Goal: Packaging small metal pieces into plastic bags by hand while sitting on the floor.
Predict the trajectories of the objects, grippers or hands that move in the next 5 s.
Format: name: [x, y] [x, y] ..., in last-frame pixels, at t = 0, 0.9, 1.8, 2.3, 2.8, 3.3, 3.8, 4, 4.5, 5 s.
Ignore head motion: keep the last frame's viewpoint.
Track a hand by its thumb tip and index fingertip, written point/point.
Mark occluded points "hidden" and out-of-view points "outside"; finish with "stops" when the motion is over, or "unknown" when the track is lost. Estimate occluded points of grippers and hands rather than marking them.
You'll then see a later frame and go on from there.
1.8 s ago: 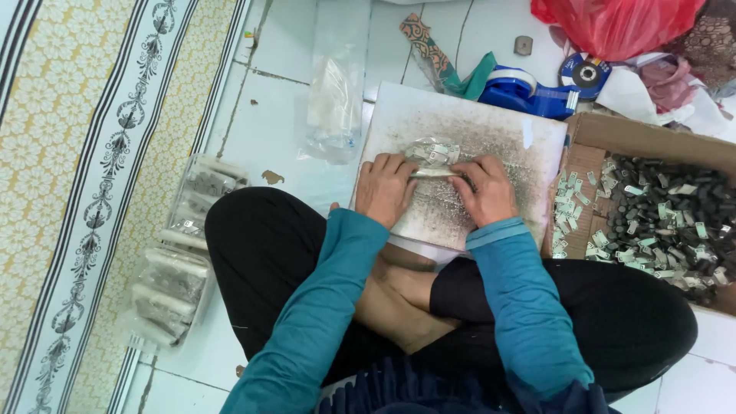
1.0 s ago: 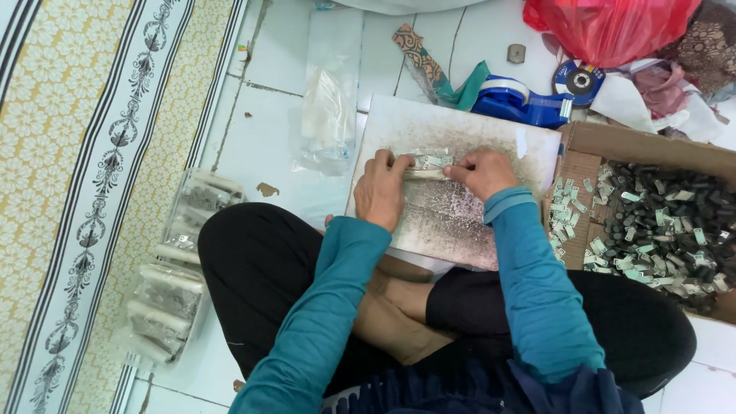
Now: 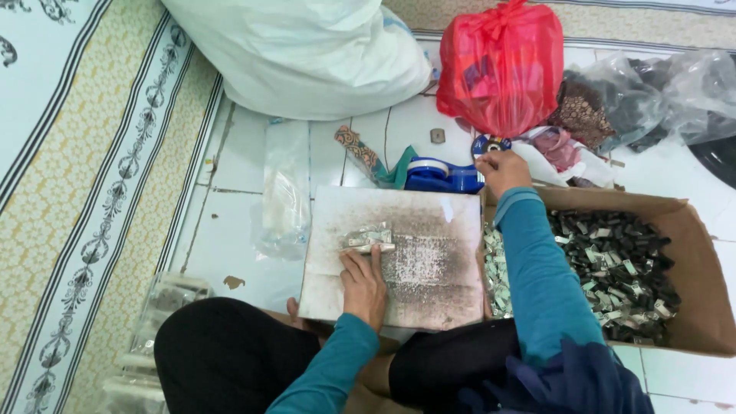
rolled clear plastic packet of metal pieces: [369, 241] [370, 239] [369, 240] [368, 240] [368, 241] [354, 246] [364, 245] [366, 242] [372, 244] [218, 256]
left hand: [372, 274]/[373, 246] [377, 275]/[372, 246] [375, 277]/[373, 246] [376, 277]/[371, 247] [376, 275]/[373, 247] [376, 275]/[361, 257] [376, 277]/[369, 250] [362, 266]/[361, 246] [357, 245]/[358, 252] [204, 252]/[207, 248]
right hand: [478, 162]/[478, 159] [473, 168]/[475, 172] [488, 172]/[488, 160] [501, 163]/[506, 148] [386, 208]/[377, 188] [368, 241]/[356, 233] [369, 237]/[374, 218] [372, 234]/[379, 226] [380, 252]/[374, 242] [224, 247]/[222, 240]

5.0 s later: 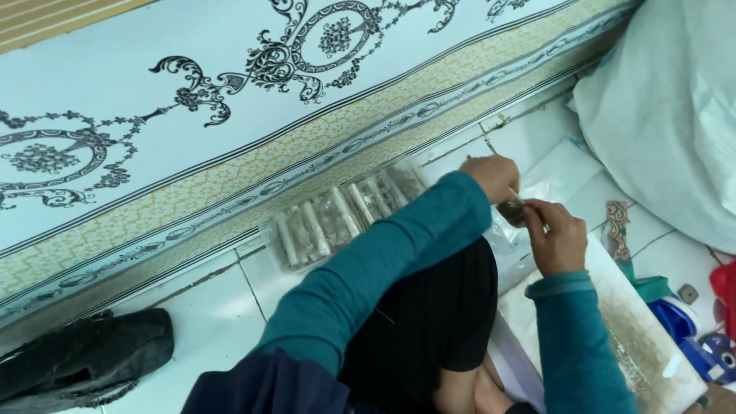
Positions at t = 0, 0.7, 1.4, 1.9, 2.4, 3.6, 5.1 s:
teal and brown patterned cloth strip: [636, 276] [636, 276] [621, 265] [627, 269] [647, 284] [601, 297] [643, 358]
left hand: [512, 196]/[511, 195] [394, 180]/[388, 178] [601, 289]/[606, 287] [611, 289]/[620, 288] [628, 283]/[618, 281] [590, 293]/[590, 302] [654, 352]/[632, 360]
right hand: [525, 208]/[527, 202] [436, 217]/[431, 203] [629, 283]/[638, 268] [618, 280]/[621, 267] [606, 316]/[607, 304] [606, 351]/[598, 330] [668, 338]/[664, 334]

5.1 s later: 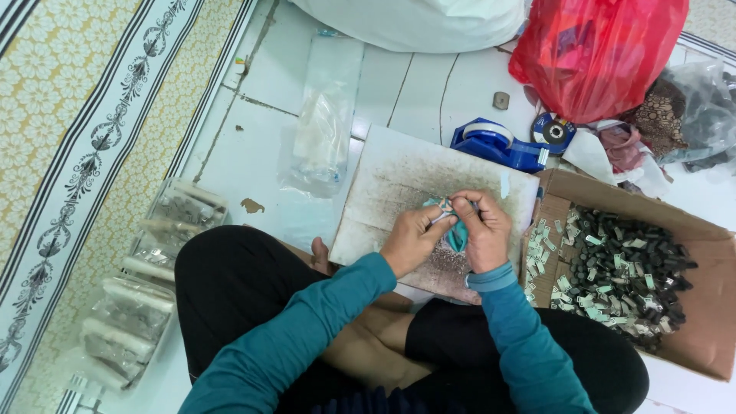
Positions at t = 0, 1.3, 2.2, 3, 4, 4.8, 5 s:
teal and brown patterned cloth strip: [451, 224] [453, 137] hidden hidden hidden hidden hidden
handful of small silver metal pieces: hidden hidden hidden [516, 262] [522, 238] [530, 244] [527, 245]
left hand: [453, 215]/[441, 236] [526, 197]/[547, 186] [518, 265]/[514, 250] [529, 266]/[524, 268] [540, 256]/[544, 243] [542, 256]/[549, 239] [545, 244]/[547, 239]
right hand: [454, 193]/[452, 192] [678, 223]/[663, 201] [526, 277]/[526, 252] [543, 278]/[539, 273] [567, 254]/[554, 244] [565, 252]/[556, 236] [564, 253]/[554, 236]

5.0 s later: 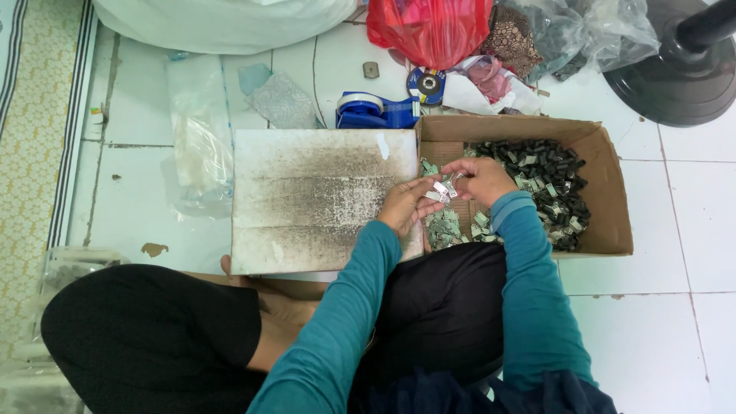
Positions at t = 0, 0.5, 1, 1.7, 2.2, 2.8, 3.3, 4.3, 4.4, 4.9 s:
handful of small silver metal pieces: [443, 190] [440, 190] [439, 190] [413, 192] [341, 174] stops
left hand: [434, 181]/[439, 176] [429, 171]/[436, 175] [430, 173]/[437, 175] [405, 175]/[414, 176] [382, 157]/[382, 152] [442, 185]/[432, 173] [441, 206]/[437, 204] [456, 177]/[458, 171] [458, 173]/[461, 167] [450, 168]/[457, 156]
right hand: [456, 184]/[445, 171] [455, 180]/[439, 170] [458, 175]/[442, 167] [429, 185]/[421, 179] [420, 164]/[408, 152] [453, 179]/[453, 180] [468, 189]/[465, 192] [455, 174]/[450, 161] [461, 172]/[453, 161] [458, 160]/[454, 160]

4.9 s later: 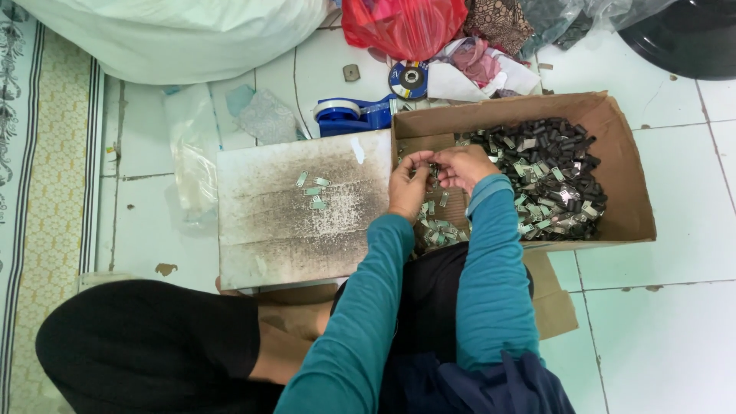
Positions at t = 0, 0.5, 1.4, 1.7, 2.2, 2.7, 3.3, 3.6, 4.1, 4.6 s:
handful of small silver metal pieces: [434, 170] [433, 167] [410, 166] [381, 182] [338, 189] [333, 193] [335, 189] [312, 205] stops
left hand: [424, 168]/[431, 155] [423, 169]/[426, 150] [389, 170]/[396, 144] [354, 187]/[363, 157] [305, 201]/[308, 174] [289, 189]/[298, 173] [310, 187]/[321, 174] [403, 177]/[418, 164] [428, 214]/[420, 215] [428, 214]/[424, 218]
right hand: [435, 158]/[433, 157] [442, 159]/[431, 155] [411, 153]/[402, 139] [381, 170]/[366, 158] [342, 182]/[331, 170] [351, 182]/[333, 176] [356, 194]/[341, 192] [448, 164]/[437, 158] [418, 186]/[424, 181] [416, 181]/[415, 169]

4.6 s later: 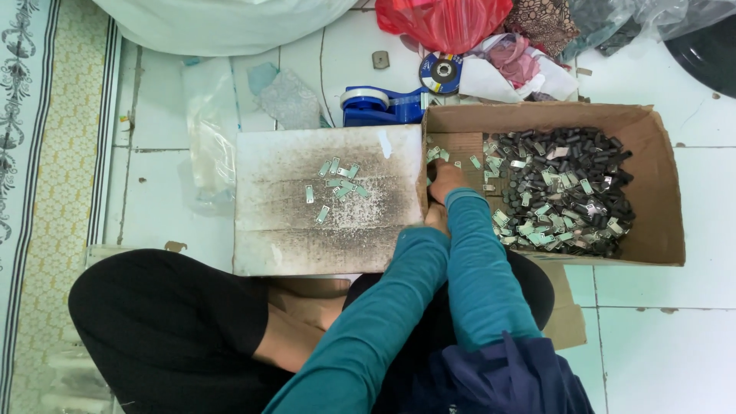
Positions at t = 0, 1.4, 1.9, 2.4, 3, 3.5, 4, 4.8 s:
handful of small silver metal pieces: hidden [462, 168] [454, 171] [450, 172] [452, 168] [345, 174] [343, 184] [343, 184]
left hand: [445, 216]/[439, 219] [451, 167]/[449, 166] [443, 162]/[443, 161] [446, 159]/[447, 160] [445, 164]/[443, 165] [330, 185]/[330, 174] [447, 185]/[463, 175] [455, 215]/[447, 213]
right hand: [437, 181]/[435, 167] [477, 151]/[472, 134] [495, 133]/[482, 137] [454, 168]/[455, 159] [454, 165]/[455, 157] [349, 178]/[345, 169] [481, 169]/[471, 162] [447, 193]/[450, 195]

